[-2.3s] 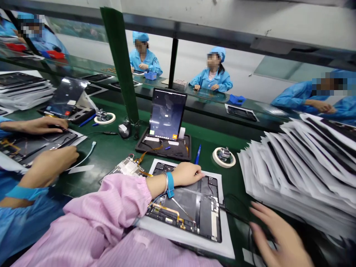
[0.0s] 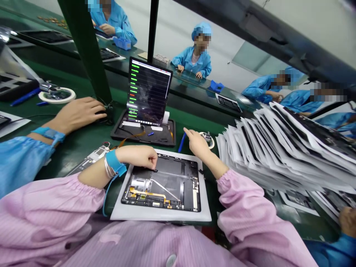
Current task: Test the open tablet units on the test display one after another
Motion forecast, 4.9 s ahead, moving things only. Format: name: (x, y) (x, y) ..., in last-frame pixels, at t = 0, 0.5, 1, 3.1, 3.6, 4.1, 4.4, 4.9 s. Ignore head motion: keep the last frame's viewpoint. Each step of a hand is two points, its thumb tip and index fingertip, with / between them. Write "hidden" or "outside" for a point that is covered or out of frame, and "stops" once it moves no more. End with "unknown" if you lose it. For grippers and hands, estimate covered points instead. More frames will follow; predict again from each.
open black tablet unit on white foam sheet: hidden hidden hidden (354, 143) outside (249, 177) (182, 182) (168, 181)
left hand: (154, 168)/(152, 171) (160, 149)/(157, 151) (152, 120)/(151, 123) outside/(342, 130) outside (190, 149)/(189, 153) (141, 141)/(142, 142) (154, 161)/(156, 162)
right hand: (192, 136)/(186, 128) (188, 134)/(191, 129) (183, 155)/(185, 156) outside (322, 152)/(318, 142) (304, 197)/(291, 175) (216, 183)/(210, 172) (158, 171)/(158, 169)

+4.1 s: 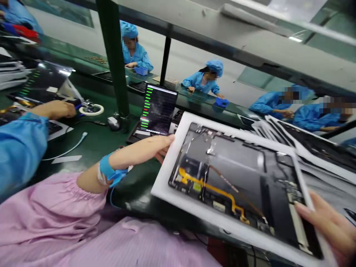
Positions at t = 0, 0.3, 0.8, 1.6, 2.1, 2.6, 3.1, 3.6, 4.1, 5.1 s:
open black tablet unit on white foam sheet: (239, 182) (179, 186) (165, 184) (165, 184) (165, 184) (165, 184) (165, 184) (165, 184) (166, 188) (167, 187)
orange flex test cable: hidden hidden (125, 163) hidden hidden (144, 162) stops
left hand: (178, 146)/(180, 152) (145, 145)/(146, 146) (154, 162)/(156, 164) (152, 168)/(155, 171) (154, 169)/(155, 172) (157, 131)/(158, 122) (179, 154)/(179, 155) (183, 168)/(178, 165) stops
right hand: (279, 196)/(272, 178) (207, 185)/(204, 177) (158, 172)/(157, 171) (157, 171)/(158, 172) (160, 168)/(159, 168) (162, 164)/(160, 166) (197, 153)/(195, 150) (206, 190)/(203, 193) (205, 199)/(200, 194) (204, 199)/(199, 194)

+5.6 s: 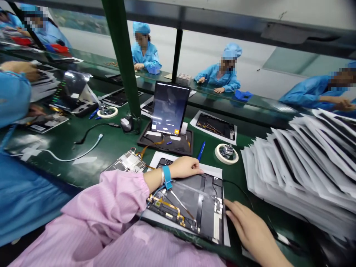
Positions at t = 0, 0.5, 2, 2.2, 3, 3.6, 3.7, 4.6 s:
open black tablet unit on white foam sheet: (186, 199) (183, 195) (186, 196) (186, 196) (186, 196) (186, 196) (186, 196) (181, 193)
black charging cable: (236, 189) (237, 194) (235, 187) (236, 187) (235, 185) (236, 185) (237, 186) (242, 241)
left hand: (204, 172)/(196, 171) (204, 173)/(196, 173) (159, 121)/(161, 119) (154, 127)/(151, 126) (163, 131)/(163, 116) (172, 126)/(173, 114) (173, 127)/(174, 115) (203, 171)/(195, 172)
right hand: (229, 212)/(223, 200) (236, 213)/(229, 212) (223, 208)/(222, 203) (222, 208)/(221, 203) (224, 209)/(223, 203) (224, 209)/(222, 203) (224, 209)/(222, 203) (227, 184)/(223, 173)

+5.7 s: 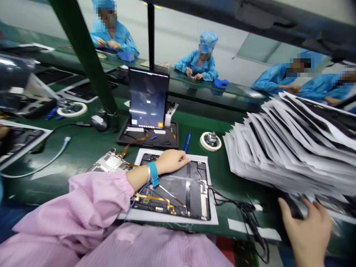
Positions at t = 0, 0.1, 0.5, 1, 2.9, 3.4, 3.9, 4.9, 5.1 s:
open black tablet unit on white foam sheet: (172, 187) (172, 186) (174, 187) (172, 184) (174, 187) (172, 187) (173, 187) (164, 187) (164, 187)
blue pen: (187, 142) (187, 142) (187, 142) (187, 142) (187, 142) (187, 142) (187, 142) (209, 140) (225, 169)
black USB adapter cable: (242, 208) (242, 208) (242, 208) (242, 208) (242, 208) (242, 208) (233, 202) (246, 202) (248, 202)
black computer mouse: (295, 208) (294, 208) (292, 208) (288, 207) hidden hidden (278, 207) stops
left hand: (189, 160)/(182, 162) (190, 159)/(183, 161) (191, 159)/(183, 160) (190, 160)/(182, 162) (190, 160)/(182, 161) (190, 160)/(183, 161) (190, 160)/(183, 161) (133, 120)/(129, 119) (138, 121)/(129, 116)

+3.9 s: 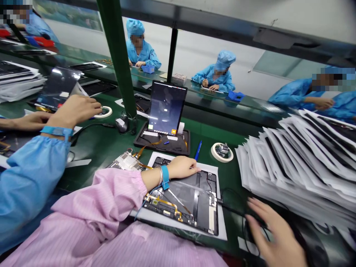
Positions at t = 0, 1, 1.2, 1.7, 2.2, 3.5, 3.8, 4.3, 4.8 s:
open black tablet unit on white foam sheet: (182, 194) (175, 192) (175, 192) (178, 198) (180, 189) (175, 189) (176, 189) stops
blue pen: (198, 151) (221, 152) (236, 181) (236, 195) (239, 188) (235, 178) (195, 155) (191, 151) (191, 151)
orange flex test cable: hidden (155, 171) (155, 171) (163, 178) (162, 176) hidden (166, 178) (165, 176) (166, 175)
black USB adapter cable: (245, 217) (258, 222) (261, 223) stops
left hand: (201, 170)/(192, 170) (149, 127)/(146, 125) (154, 128)/(147, 123) (174, 182)/(171, 173) (181, 162)/(177, 161) (181, 162)/(183, 163) (165, 183)/(165, 177) (165, 175)/(164, 178) (169, 169)/(168, 172)
right hand: (239, 218)/(235, 203) (215, 152)/(216, 150) (226, 175)/(225, 166) (222, 182)/(222, 179) (221, 180)/(222, 177) (215, 171)/(216, 175) (205, 147)/(200, 145) (208, 136)/(209, 137) (188, 165)/(193, 168)

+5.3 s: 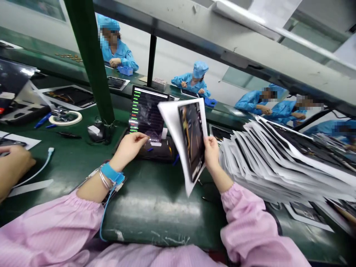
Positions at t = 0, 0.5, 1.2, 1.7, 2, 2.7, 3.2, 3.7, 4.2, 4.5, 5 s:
open black tablet unit on white foam sheet: (190, 139) (220, 131) hidden hidden hidden hidden hidden hidden hidden hidden hidden
open black tablet unit on white foam sheet: hidden (182, 124) (179, 125) (172, 181) (164, 193) (163, 192) (163, 192) (163, 192) (163, 192) (165, 191) (166, 195)
orange flex test cable: hidden hidden hidden hidden hidden (149, 180) (150, 181) (153, 181) (142, 178) (133, 179) (133, 179)
left hand: (149, 138)/(148, 140) (154, 146)/(155, 149) (153, 147)/(154, 149) (144, 137)/(145, 139) (155, 156)/(155, 157) (146, 179)/(148, 182) (149, 181)/(149, 183) (150, 182)/(150, 184) (157, 136)/(156, 128) (182, 166)/(182, 167) (182, 174)/(179, 171)
right hand: (203, 138)/(200, 140) (206, 135)/(209, 134) (205, 121)/(204, 117) (175, 257)/(173, 237) (132, 216)/(142, 212) (153, 181)/(154, 181) (153, 180)/(155, 181) (156, 179)/(158, 180) (156, 177)/(159, 180) (176, 194)/(175, 192) (208, 197)/(210, 204)

